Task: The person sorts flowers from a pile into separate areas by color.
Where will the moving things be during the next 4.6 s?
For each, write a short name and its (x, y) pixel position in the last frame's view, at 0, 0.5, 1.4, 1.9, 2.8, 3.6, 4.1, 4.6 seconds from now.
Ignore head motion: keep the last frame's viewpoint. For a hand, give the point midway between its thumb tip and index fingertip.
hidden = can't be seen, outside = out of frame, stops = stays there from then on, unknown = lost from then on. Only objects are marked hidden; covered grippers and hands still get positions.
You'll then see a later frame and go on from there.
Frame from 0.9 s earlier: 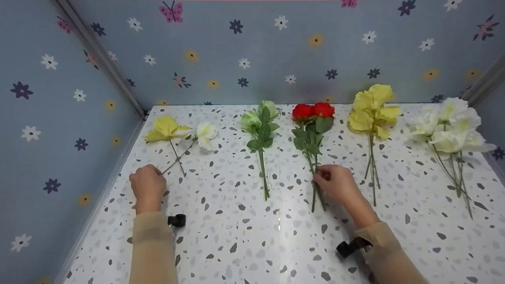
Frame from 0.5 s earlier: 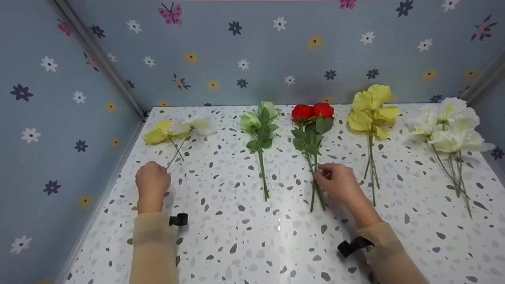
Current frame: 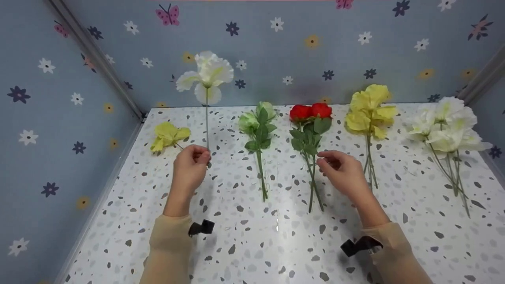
white artificial flower: (207, 84) (280, 95) (321, 104) (314, 91) (455, 119) (452, 126) stops
yellow artificial flower: (170, 138) (170, 138) (170, 138) (170, 138) (170, 138) (170, 138) (181, 133) (217, 103)
left hand: (203, 150) (269, 171) (288, 187) (281, 184) (191, 163) (193, 164) (188, 165) (208, 149)
right hand: (311, 155) (293, 158) (294, 158) (314, 146) (460, 155) (456, 166) (460, 162) (408, 138)

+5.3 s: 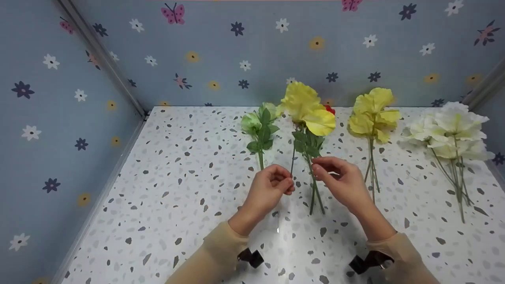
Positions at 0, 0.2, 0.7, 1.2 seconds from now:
yellow artificial flower: (305, 114) (316, 121) stops
left hand: (285, 176) (293, 182) (296, 186) (298, 188)
right hand: (307, 161) (301, 165) (299, 170) (300, 169)

